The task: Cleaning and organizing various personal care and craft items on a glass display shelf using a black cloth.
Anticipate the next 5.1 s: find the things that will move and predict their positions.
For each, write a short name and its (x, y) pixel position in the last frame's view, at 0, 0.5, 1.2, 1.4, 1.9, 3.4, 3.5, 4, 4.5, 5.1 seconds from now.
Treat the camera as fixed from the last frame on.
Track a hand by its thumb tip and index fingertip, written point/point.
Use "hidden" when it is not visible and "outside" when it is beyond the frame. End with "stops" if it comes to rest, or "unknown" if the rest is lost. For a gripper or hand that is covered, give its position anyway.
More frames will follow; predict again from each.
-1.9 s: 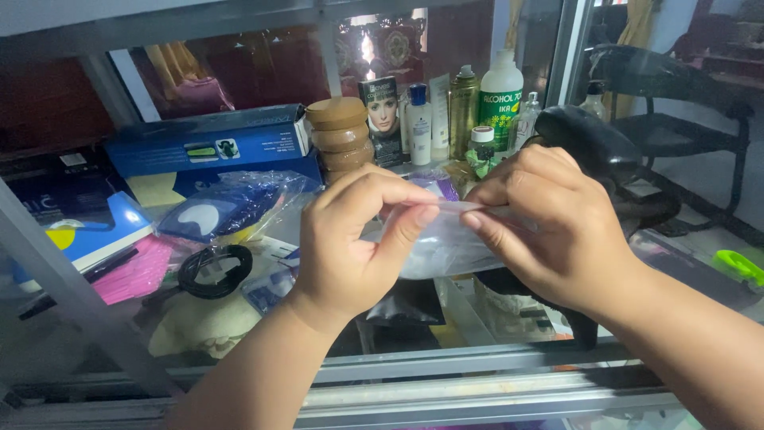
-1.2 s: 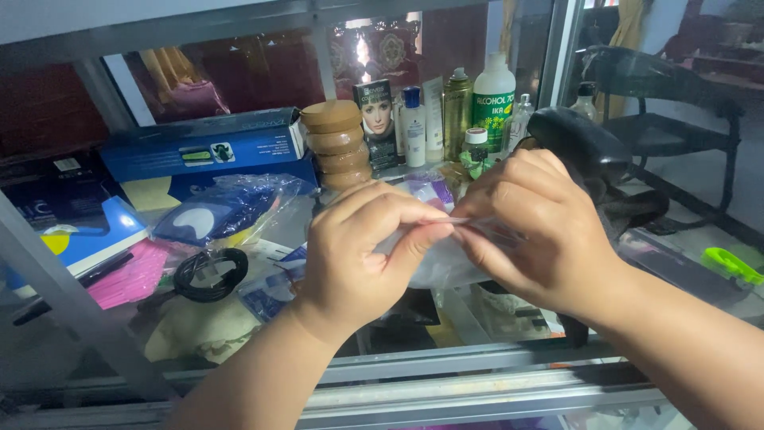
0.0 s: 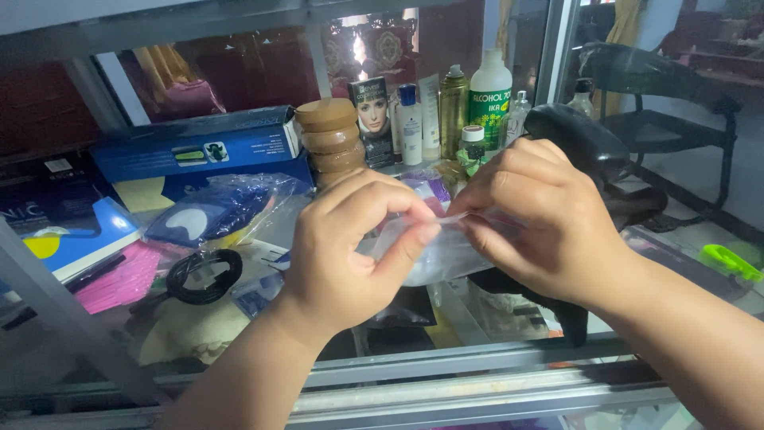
clear zip bag of white pieces: (439, 251) (431, 246) (420, 233) (420, 232) (422, 205) (439, 121) (406, 117) (430, 232) (367, 147) (421, 222)
black cloth: (543, 299) (543, 299) (543, 299) (543, 299) (543, 299) (409, 228) (405, 220) (483, 189) (435, 220) (493, 176)
left hand: (440, 233)/(418, 212) (428, 221)/(408, 191) (405, 200)/(375, 176) (407, 199)/(374, 179) (400, 245)/(339, 115) (413, 197)/(425, 187) (408, 201)/(423, 191) (410, 191)/(424, 211) (382, 182)/(409, 165) (388, 181)/(392, 153)
right hand: (467, 232)/(465, 213) (464, 234)/(464, 215) (471, 214)/(483, 195) (468, 204)/(483, 188) (491, 163)/(496, 159) (445, 304)/(391, 237) (442, 297)/(382, 225) (482, 203)/(483, 134) (449, 279)/(417, 177) (495, 166)/(490, 128)

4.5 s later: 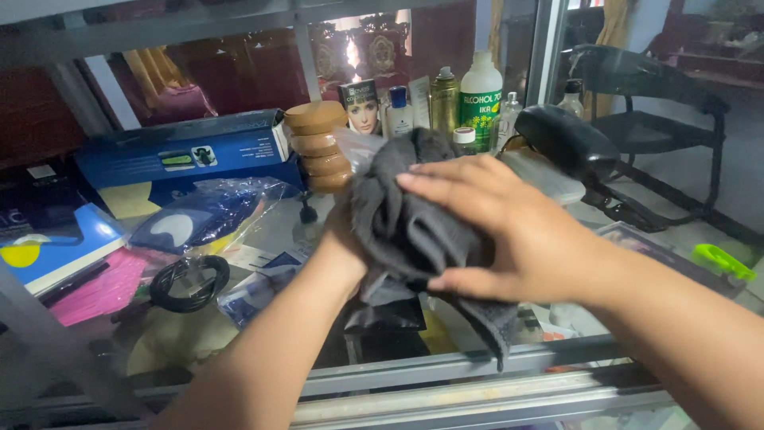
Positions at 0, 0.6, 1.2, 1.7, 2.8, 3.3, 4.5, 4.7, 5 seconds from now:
clear zip bag of white pieces: (358, 150) (438, 228) (442, 238) (442, 253) (148, 145) (46, 218) (96, 260) stops
black cloth: (424, 227) (485, 179) (492, 165) (468, 171) (507, 141) (511, 138) (504, 145) stops
clear bag of red items: hidden hidden hidden hidden (402, 234) (402, 234) (414, 226) (411, 222) (392, 208)
left hand: (373, 185)/(401, 168) (379, 184)/(384, 156) (387, 198)/(407, 183) (407, 207)/(399, 175) (128, 174)/(133, 164) (113, 178)/(97, 194) (402, 254)/(395, 223) (397, 242)/(401, 222) (370, 208)/(375, 202)
right hand: (441, 286)/(407, 181) (487, 169)/(483, 131) (493, 163)/(492, 107) (469, 193)/(453, 159) (520, 140)/(519, 107) (524, 137)/(529, 97) (517, 146)/(531, 98) (519, 146)/(530, 99) (523, 145)/(534, 94)

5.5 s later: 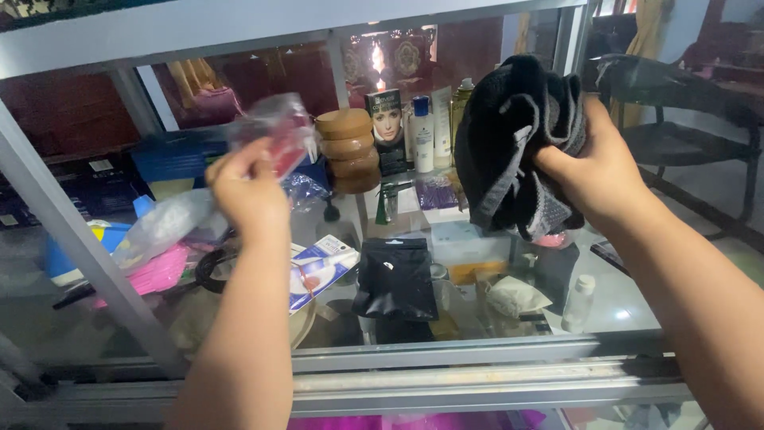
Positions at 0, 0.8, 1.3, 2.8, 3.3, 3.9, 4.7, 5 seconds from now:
black cloth: (519, 148) (516, 153) (508, 152) (519, 148) (525, 148) (485, 173) (504, 156) (432, 212)
clear bag of red items: (275, 137) (194, 187) (235, 200) stops
slim green and white package: (386, 201) (386, 201) (386, 201) (418, 145) (451, 168) (442, 149) (450, 201) (427, 127)
left hand: (266, 157)/(263, 146) (304, 188)/(233, 155) (413, 224)/(400, 220) (393, 192)/(390, 183) (431, 221)/(430, 208) (431, 223)/(427, 197) (430, 213)/(444, 225) (378, 166)/(439, 179)
right hand: (535, 151)/(549, 103) (531, 155)/(548, 107) (529, 157)/(540, 106) (537, 151)/(554, 101) (536, 153)/(553, 101) (494, 213)/(475, 138) (514, 173)/(530, 122) (460, 256)/(426, 199)

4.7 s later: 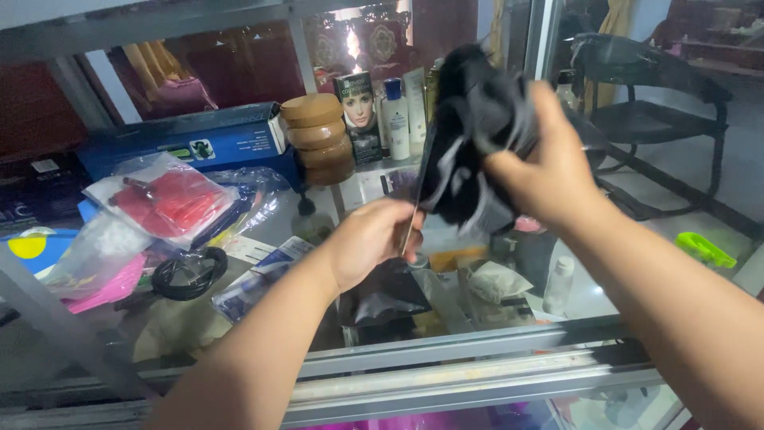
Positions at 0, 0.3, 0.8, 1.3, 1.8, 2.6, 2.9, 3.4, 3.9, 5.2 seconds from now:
black cloth: (475, 141) (401, 203) (426, 193) (430, 196) (427, 221) (507, 149) (506, 150) (490, 166) (506, 213) (506, 213)
slim green and white package: (420, 191) (390, 111) (380, 141) (387, 150) (386, 158) (214, 179) (230, 254) stops
black plastic pouch: (382, 293) (382, 293) (382, 293) (382, 293) (382, 293) (382, 293) (382, 293) (377, 287) (387, 208) (398, 221)
left hand: (403, 204)/(418, 216) (344, 156)/(411, 168) (388, 188)/(412, 191) (387, 190)/(412, 192) (388, 201)/(389, 201) (216, 202)/(161, 170) (331, 220)/(313, 175) (369, 256)/(352, 234) (376, 169)/(358, 154) (391, 177)/(380, 161)
right hand: (485, 159)/(500, 104) (434, 248)/(395, 190) (450, 203)/(420, 165) (456, 215)/(427, 170) (457, 229)/(415, 208) (534, 145)/(538, 95) (530, 146)/(533, 97) (511, 174)/(502, 122) (444, 201)/(436, 168) (428, 211)/(424, 198)

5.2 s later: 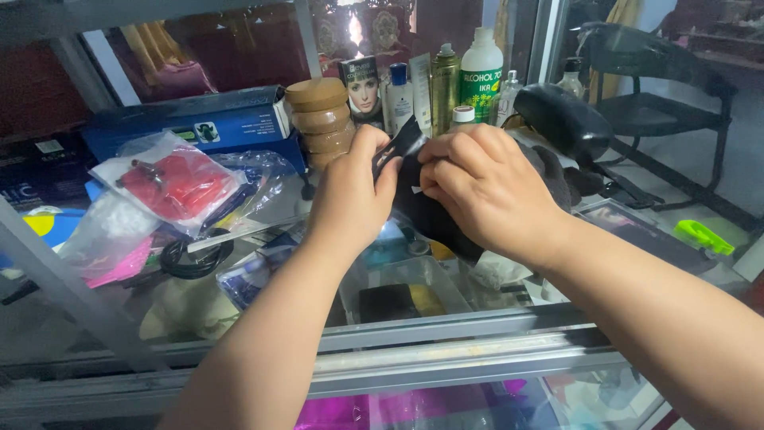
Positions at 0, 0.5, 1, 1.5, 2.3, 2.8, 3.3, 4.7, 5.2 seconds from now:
black cloth: (543, 179) (543, 179) (543, 179) (543, 179) (543, 179) (543, 179) (543, 179) (405, 150) (456, 204)
black plastic pouch: (418, 185) (411, 186) (424, 187) (423, 188) (411, 187) (413, 187) (412, 185) (366, 168) (387, 140)
left hand: (397, 160)/(386, 144) (372, 154)/(360, 140) (377, 157)/(362, 139) (379, 158)/(365, 137) (377, 157)/(362, 138) (380, 158)/(364, 136) (383, 156)/(367, 134) (356, 136)/(367, 117) (310, 110)/(328, 90)
right hand: (435, 194)/(431, 181) (448, 179)/(446, 165) (450, 165)/(477, 137) (471, 161)/(475, 144) (573, 263)/(541, 264) unknown

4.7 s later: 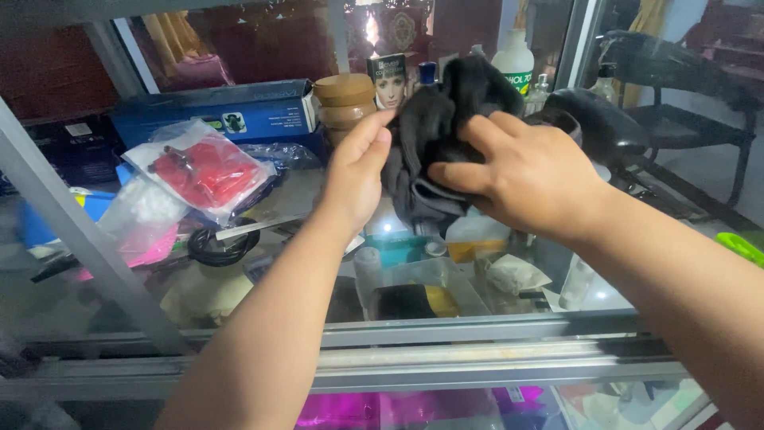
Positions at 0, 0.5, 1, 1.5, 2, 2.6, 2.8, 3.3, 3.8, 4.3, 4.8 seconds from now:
black cloth: (448, 143) (485, 203) (518, 112) (488, 247) (476, 294) (419, 238) (399, 222) (363, 182) (347, 169) (341, 191) (377, 232)
black plastic pouch: (400, 161) (428, 133) (453, 161) (215, 134) (192, 156) stops
blue and white flat packet: (265, 265) (265, 265) (265, 265) (265, 265) (265, 265) (265, 265) (292, 253) (265, 252) (245, 261) (251, 266) (256, 265)
left hand: (385, 130)/(396, 111) (343, 101)/(362, 82) (388, 123)/(383, 115) (168, 144)/(148, 113) (133, 164)/(68, 144) (375, 253)/(359, 244) (380, 312)/(350, 250) (336, 304)/(308, 261) (334, 309)/(308, 253) (338, 307)/(318, 253) (340, 308)/(311, 259)
right hand: (480, 194)/(432, 168) (507, 207)/(469, 195) (517, 147)/(532, 94) (483, 261)/(465, 215) (543, 354)/(475, 328) (447, 262)/(388, 254) (436, 248)/(379, 242) (374, 199)/(340, 196) (345, 181)/(321, 162) (365, 230)/(337, 199) (392, 294)/(375, 256)

